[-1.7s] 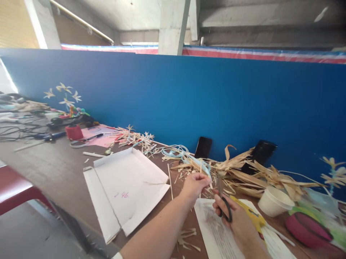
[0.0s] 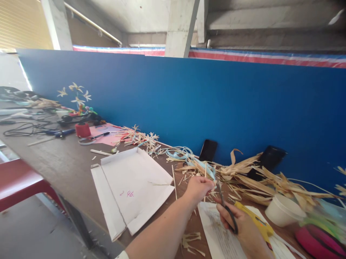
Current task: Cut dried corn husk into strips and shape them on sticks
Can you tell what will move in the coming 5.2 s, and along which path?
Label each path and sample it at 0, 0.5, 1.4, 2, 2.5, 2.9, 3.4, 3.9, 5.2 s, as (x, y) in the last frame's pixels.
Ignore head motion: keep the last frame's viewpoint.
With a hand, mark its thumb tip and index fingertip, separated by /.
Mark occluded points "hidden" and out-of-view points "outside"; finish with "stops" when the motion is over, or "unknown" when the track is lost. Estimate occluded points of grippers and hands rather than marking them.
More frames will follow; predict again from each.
black-handled scissors: (224, 205) (224, 205) (225, 207) (262, 205) (263, 205) (263, 205) (255, 203) (235, 204) (241, 203)
left hand: (215, 184)/(215, 187) (214, 184)/(214, 187) (214, 185)/(214, 187) (219, 213)/(218, 211) (214, 221)/(214, 221) (224, 234)/(226, 229) (224, 198)/(220, 199) (224, 194)/(219, 192) (226, 195)/(223, 191)
right hand: (218, 204)/(213, 201) (217, 205)/(214, 203) (219, 203)/(216, 201) (252, 197)/(250, 192) (254, 198)/(251, 193) (253, 198)/(250, 193) (246, 198)/(243, 193) (225, 204)/(226, 191) (229, 200)/(230, 191)

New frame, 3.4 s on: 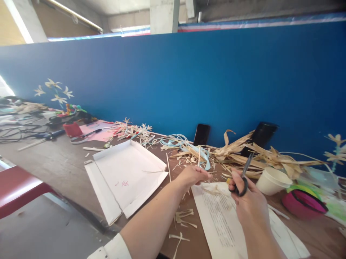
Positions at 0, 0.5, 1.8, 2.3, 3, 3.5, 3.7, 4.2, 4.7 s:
black-handled scissors: (243, 177) (225, 180) (230, 179) (235, 178) (232, 179) (227, 180) (221, 182) (216, 183) (215, 183)
small corn husk strip: (210, 175) (211, 176) (213, 171) (220, 178) (215, 174) (213, 171) (210, 168) (208, 164) (207, 164)
left hand: (214, 177)/(211, 178) (213, 173)/(210, 172) (215, 173)/(214, 170) (216, 182)/(219, 173) (214, 174)/(212, 174) (214, 170)/(211, 171) (212, 165)/(207, 167) (210, 165)/(205, 163) (208, 164)/(205, 163)
right hand: (233, 174)/(233, 170) (215, 181)/(216, 170) (219, 178)/(221, 170) (222, 177)/(226, 168) (219, 179)/(223, 168) (217, 178)/(218, 171) (214, 179)/(211, 176) (211, 183)/(207, 179) (209, 183)/(206, 179)

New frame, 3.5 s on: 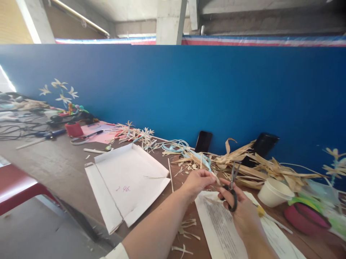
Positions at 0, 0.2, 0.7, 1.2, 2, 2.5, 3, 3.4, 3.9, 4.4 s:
black-handled scissors: (231, 189) (225, 191) (220, 192) (219, 192) (217, 191) (217, 192) (217, 191) (219, 190) (223, 189) (224, 188)
small corn husk strip: (217, 180) (214, 176) (211, 172) (211, 172) (211, 173) (209, 172) (209, 172) (210, 171) (211, 171) (213, 172)
left hand: (218, 179)/(214, 179) (216, 174)/(210, 175) (214, 173)/(209, 171) (212, 172)/(208, 171) (213, 172)/(208, 171) (211, 169)/(207, 169) (211, 170)/(207, 170) (211, 171)/(208, 169) (214, 173)/(212, 169) (215, 175)/(214, 171)
right hand: (220, 187)/(221, 180) (217, 188)/(214, 185) (215, 192)/(210, 187) (213, 192)/(209, 187) (211, 193)/(208, 188) (212, 192)/(208, 189) (210, 193)/(207, 189) (213, 190)/(210, 186) (215, 188)/(213, 184) (218, 187)/(216, 183)

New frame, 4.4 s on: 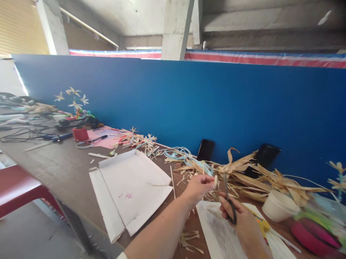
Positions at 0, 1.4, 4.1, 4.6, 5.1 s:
black-handled scissors: (228, 199) (220, 211) hidden hidden hidden
left hand: (218, 185)/(217, 181) (220, 198)/(217, 202) unknown
right hand: (221, 197)/(219, 193) (219, 209)/(223, 213) (225, 198)/(222, 198) (223, 199)/(222, 198) (228, 196)/(229, 193)

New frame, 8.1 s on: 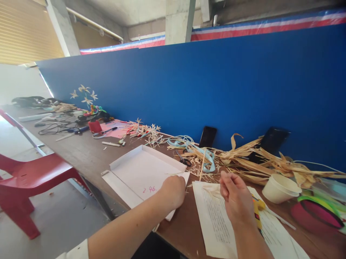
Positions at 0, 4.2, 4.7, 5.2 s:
left hand: (185, 192)/(180, 188) (218, 174)/(215, 176) stops

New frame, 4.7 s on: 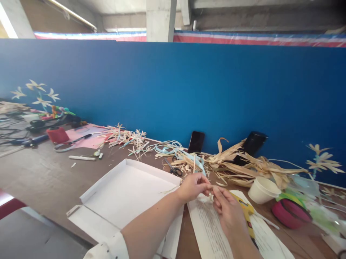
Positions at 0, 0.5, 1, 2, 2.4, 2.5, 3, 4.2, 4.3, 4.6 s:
thin wooden stick: (194, 164) (194, 164) (194, 164) (194, 164) (194, 164) (194, 164) (193, 170) (219, 172) (221, 173) (223, 174)
small corn husk strip: (211, 193) (210, 193) (211, 192) (219, 186) (220, 187) (223, 185) (219, 174) hidden hidden hidden
left hand: (213, 185)/(209, 185) (213, 186)/(208, 187) (213, 184)/(207, 186) (194, 175)/(192, 176) (191, 174)/(193, 175) (193, 176)/(193, 178) (199, 180)/(191, 180) (198, 189)/(200, 191) (197, 193)/(198, 195) (199, 193)/(198, 195)

